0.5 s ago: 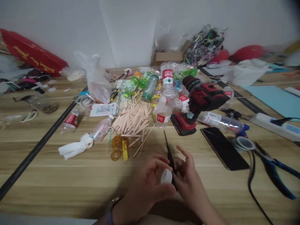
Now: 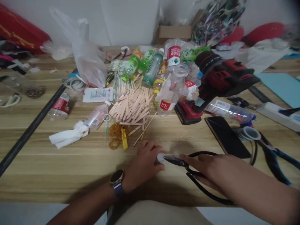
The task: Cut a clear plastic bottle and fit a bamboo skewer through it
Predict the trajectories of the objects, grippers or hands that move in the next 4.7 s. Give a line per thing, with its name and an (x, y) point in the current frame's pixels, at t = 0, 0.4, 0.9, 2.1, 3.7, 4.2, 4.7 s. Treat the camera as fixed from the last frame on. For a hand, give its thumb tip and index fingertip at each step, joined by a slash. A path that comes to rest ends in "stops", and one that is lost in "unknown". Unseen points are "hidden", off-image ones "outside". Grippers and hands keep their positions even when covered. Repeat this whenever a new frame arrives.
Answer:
white bottle cap: (161, 157) (161, 158) (160, 159) (161, 158) (162, 160) (162, 158) (150, 154)
black scissors: (177, 156) (177, 159) (172, 159) (171, 158) (169, 155) (168, 158) (176, 163)
left hand: (163, 166)/(165, 153) (165, 166)/(165, 157) (166, 167)/(166, 156) (166, 167)/(166, 156) (164, 160)/(165, 158) (167, 163)/(164, 157) (156, 158)/(157, 153)

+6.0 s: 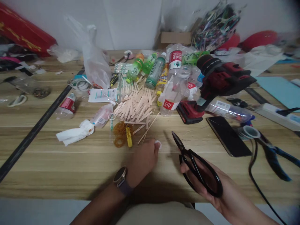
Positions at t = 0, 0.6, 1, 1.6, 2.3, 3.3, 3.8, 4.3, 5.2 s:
white bottle cap: (158, 145) (153, 154) (153, 154) (154, 154) (162, 149) (161, 149) (161, 149) (161, 149) (156, 158)
black scissors: (185, 153) (176, 148) (179, 162) (164, 150) (170, 146) (165, 145) (163, 144) (166, 146) (165, 161)
right hand: (192, 156)/(180, 167) (178, 158)/(176, 142) (191, 165)/(182, 150) (175, 146)/(169, 148) (179, 143)/(172, 144) (177, 144)/(173, 151) (159, 141)/(165, 143) (175, 151)/(173, 155) (172, 158)/(165, 152)

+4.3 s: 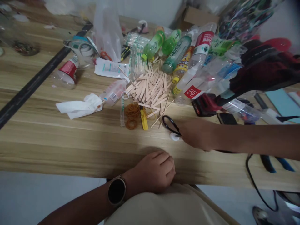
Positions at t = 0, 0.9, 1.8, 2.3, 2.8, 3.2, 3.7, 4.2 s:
white bottle cap: (175, 136) (170, 144) (165, 136) (164, 135) (163, 133) (166, 135) (162, 130) (161, 132)
black scissors: (180, 134) (195, 148) (185, 139) (182, 140) (181, 137) (197, 145) (180, 137) (177, 136)
left hand: (174, 170)/(172, 166) (174, 129)/(174, 143) (169, 126)/(170, 137) unknown
right hand: (188, 139)/(190, 143) (210, 145)/(191, 139) (186, 142)/(186, 149) (188, 137)/(184, 141) (186, 135)/(180, 139) (187, 140)/(184, 151) (181, 135)/(181, 141) (180, 134)/(175, 137)

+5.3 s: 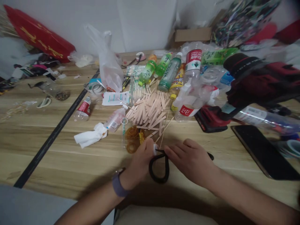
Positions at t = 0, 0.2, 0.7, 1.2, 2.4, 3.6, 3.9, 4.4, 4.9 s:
white bottle cap: (155, 149) (168, 151) (182, 150) (182, 168) (175, 161) (191, 169) (185, 158) (187, 170) (178, 150)
black scissors: (167, 153) (182, 156) (195, 157) (201, 168) (201, 173) (201, 166) (199, 162) (199, 171) (193, 159)
left hand: (152, 140)/(155, 151) (162, 142)/(166, 149) (177, 141)/(179, 149) (188, 175)/(184, 166) (188, 164)/(182, 157) (206, 183)/(199, 165) (192, 163)/(183, 159) (197, 178)/(185, 175) (178, 150)/(179, 162)
right hand: (168, 153)/(165, 158) (175, 158)/(179, 170) (187, 158)/(189, 169) (191, 174)/(194, 182) (199, 166)/(186, 170) (196, 173)/(189, 191) (188, 169)/(193, 182) (189, 177)/(193, 193) (188, 159)/(186, 167)

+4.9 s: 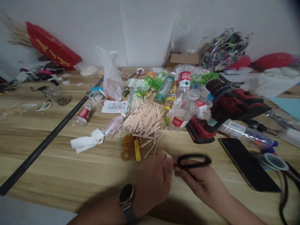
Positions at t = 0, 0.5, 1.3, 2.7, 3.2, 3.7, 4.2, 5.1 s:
white bottle cap: (169, 157) (159, 155) (162, 157) (169, 160) (172, 161) (177, 160) (184, 173) (179, 164)
black scissors: (182, 166) (182, 164) (186, 171) (184, 166) (184, 167) (192, 167) (194, 178) (195, 174)
left hand: (168, 158)/(169, 169) (159, 149)/(165, 157) (164, 145)/(162, 155) (171, 153)/(174, 156) (179, 165)/(175, 156) (186, 163)/(180, 156) (187, 177)/(196, 173) (188, 167)/(182, 170)
right hand: (177, 166)/(176, 175) (174, 165)/(182, 179) (183, 170)/(185, 181) (182, 166)/(186, 173) (180, 164)/(185, 178) (181, 164)/(183, 175) (183, 176)/(184, 191) (185, 171)/(185, 177)

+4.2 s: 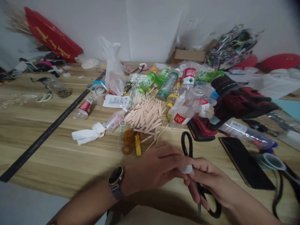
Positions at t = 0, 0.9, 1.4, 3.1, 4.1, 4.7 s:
white bottle cap: (186, 168) (180, 160) hidden (165, 156) (175, 153) (168, 179)
black scissors: (195, 174) (195, 170) (198, 165) (187, 152) stops
clear plastic bottle with red and white label: (183, 111) (183, 111) (183, 111) (130, 182) (150, 169) (145, 177)
left hand: (188, 172)/(198, 169) (190, 162)/(182, 166) (166, 162)/(171, 158) (139, 173)/(149, 164) (149, 196)/(158, 153) (141, 203)/(151, 157)
right hand: (184, 171)/(184, 185) (187, 166)/(185, 172) (188, 163)/(190, 176) (165, 159)/(158, 155) (187, 153)/(179, 148) (189, 158)/(190, 157)

